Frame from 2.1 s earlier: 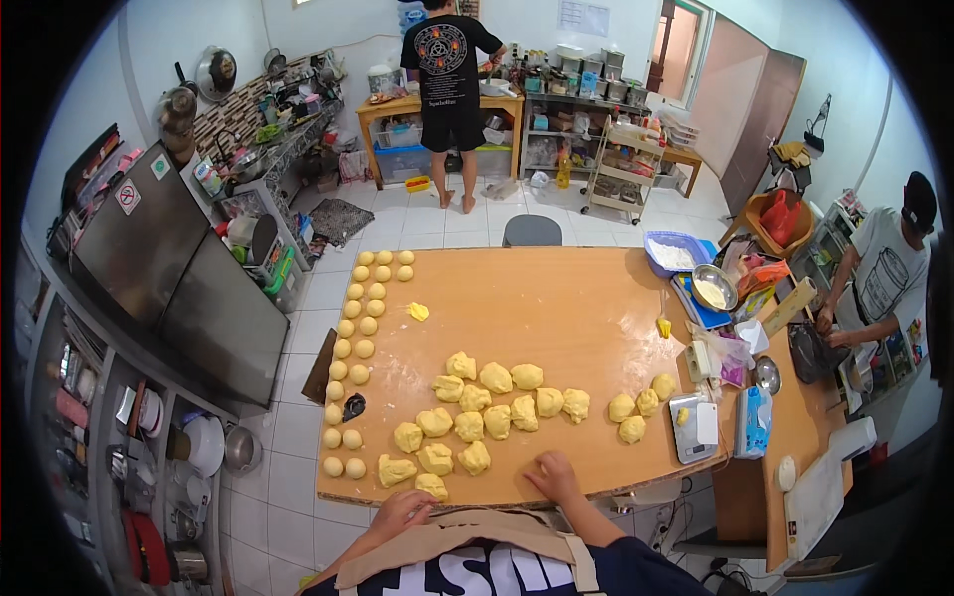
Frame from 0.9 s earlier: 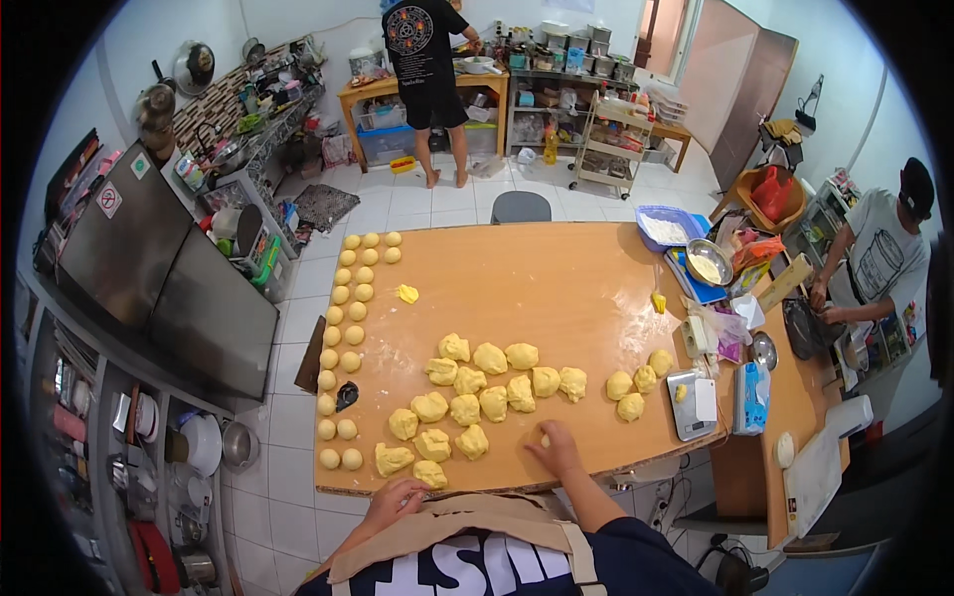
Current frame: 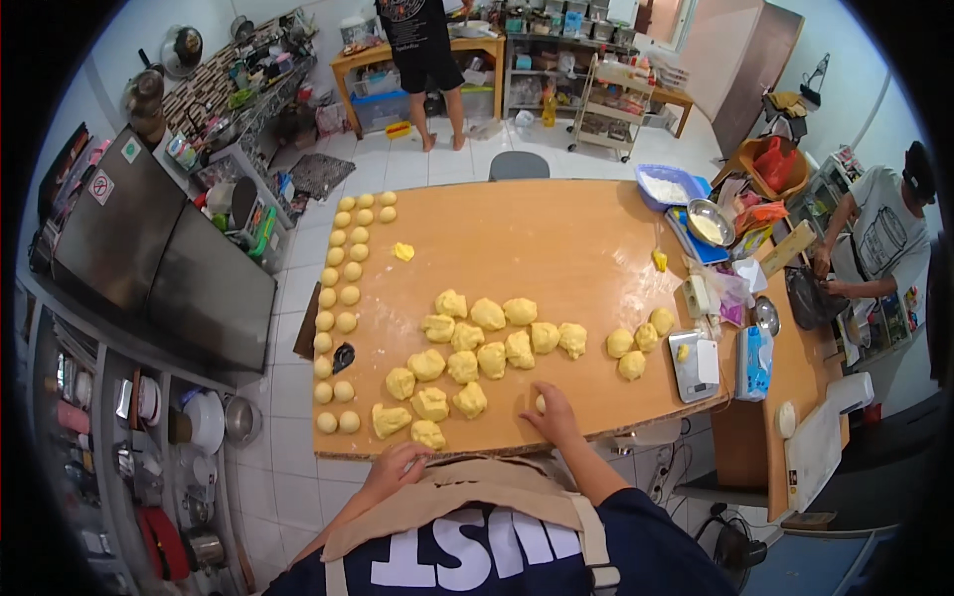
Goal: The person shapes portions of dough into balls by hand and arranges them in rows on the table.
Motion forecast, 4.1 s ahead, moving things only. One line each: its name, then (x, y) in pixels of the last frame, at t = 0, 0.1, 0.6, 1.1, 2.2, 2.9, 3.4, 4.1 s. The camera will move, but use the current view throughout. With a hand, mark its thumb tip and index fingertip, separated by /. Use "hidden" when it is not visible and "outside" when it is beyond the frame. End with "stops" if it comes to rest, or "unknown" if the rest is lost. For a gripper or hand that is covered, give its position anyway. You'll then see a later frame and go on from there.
yellow dough ball: (541, 402) (543, 413) (470, 409) (446, 415) (445, 410) (434, 413) (433, 423) (444, 418)
left hand: (424, 463)/(428, 454) (425, 461)/(429, 451) (441, 392)/(486, 397) (420, 391)/(464, 379) (418, 388)/(469, 382) (409, 392)/(461, 390) (415, 403)/(457, 395) (422, 396)/(459, 385)
right hand: (526, 415)/(540, 390) (529, 429)/(543, 402) (484, 436)/(490, 409) (468, 428)/(454, 414) (474, 419)/(457, 410) (465, 421)/(448, 416) (455, 431)/(439, 426) (465, 429)/(450, 421)

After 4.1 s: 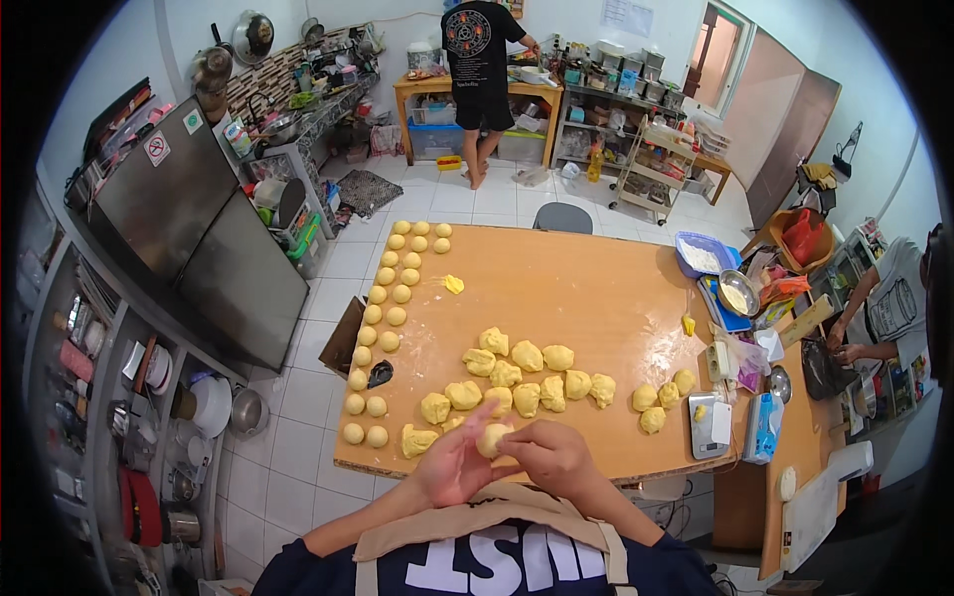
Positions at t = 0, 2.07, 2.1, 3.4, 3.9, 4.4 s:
yellow dough ball: (495, 441) (499, 437) (499, 437) (491, 444) (453, 423) (434, 409)
left hand: (478, 418)/(512, 413) (501, 452)/(504, 418) (500, 453)/(504, 419) (488, 453)/(494, 427) (461, 436)/(456, 406) (441, 421)/(432, 396)
right hand: (513, 453)/(503, 444) (523, 444)/(515, 437) (521, 447)/(514, 439) (559, 415)/(558, 406) (569, 472)/(582, 427) (570, 472)/(581, 423)

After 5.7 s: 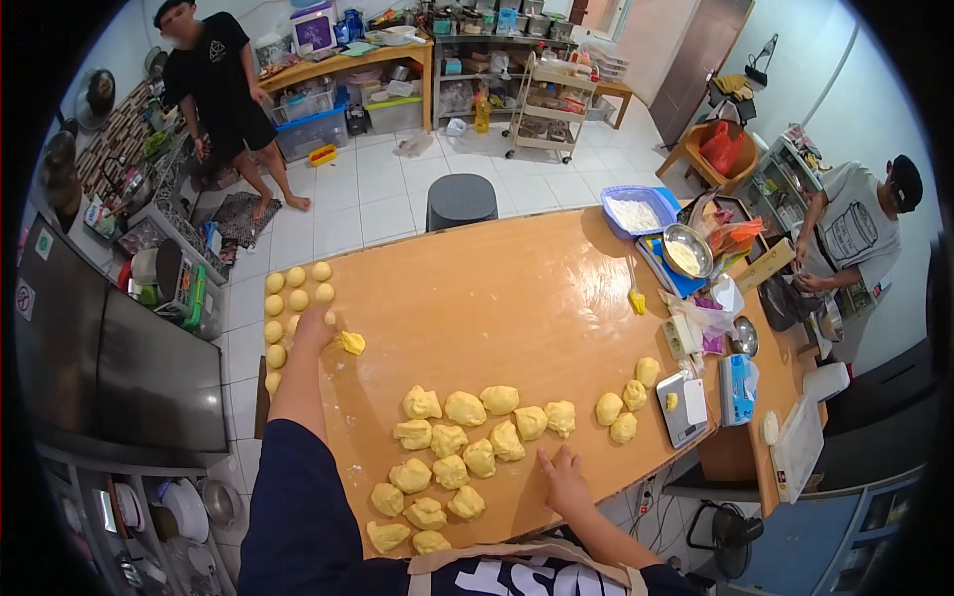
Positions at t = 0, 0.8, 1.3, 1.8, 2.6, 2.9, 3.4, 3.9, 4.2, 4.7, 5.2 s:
yellow dough portion: (422, 402) (412, 389) (570, 445) (605, 452) (586, 476) (577, 476) (584, 473) (585, 472) (568, 477) (565, 481) (561, 486)
left hand: (334, 327)/(328, 306) (417, 387)/(416, 370) (538, 423)/(537, 406) (516, 460)/(522, 448) (473, 545)/(470, 535) (497, 549)/(491, 537) (512, 556)/(504, 543) (517, 564)/(509, 552) (519, 566)/(511, 553) (517, 571)/(510, 560) (510, 571)/(503, 561)

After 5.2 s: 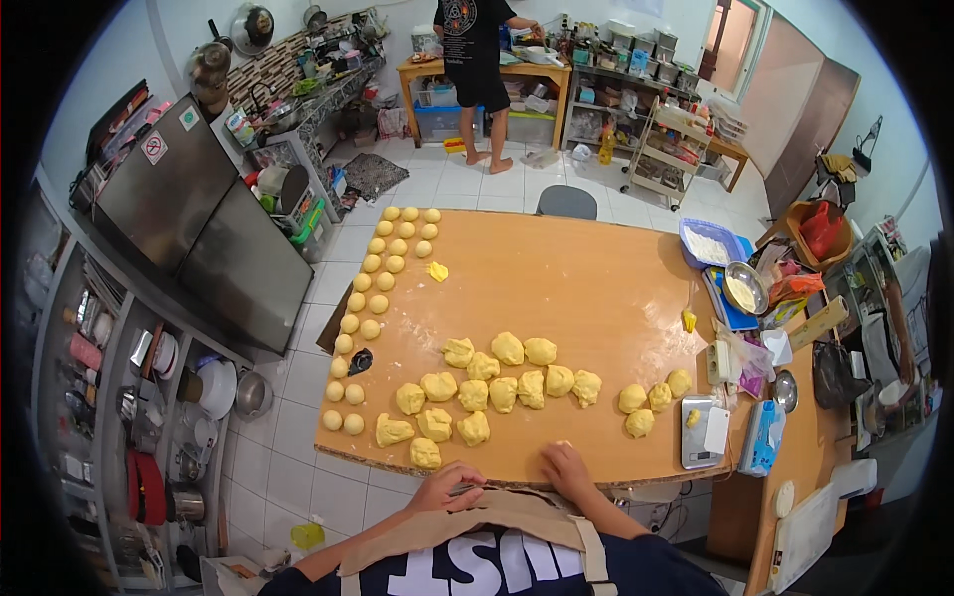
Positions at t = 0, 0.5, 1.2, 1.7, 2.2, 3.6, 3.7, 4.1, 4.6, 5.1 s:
yellow dough portion: (562, 448) (564, 450) (559, 442) (559, 442) (559, 442) (563, 452) (566, 433) (570, 436) (569, 432) (555, 422)
left hand: (478, 492)/(477, 480) (478, 492)/(477, 479) (474, 486)/(473, 475) (483, 471)/(478, 459) (483, 481)/(479, 467) (472, 494)/(471, 483) stops
right hand: (546, 464)/(554, 450) (544, 470)/(549, 456) (600, 386)/(631, 360) (622, 344)/(651, 329) (612, 336)/(643, 328) (549, 455)/(555, 444) (552, 435)/(559, 427) (559, 435)/(563, 428) (556, 428)/(564, 417) (543, 427)/(549, 421)

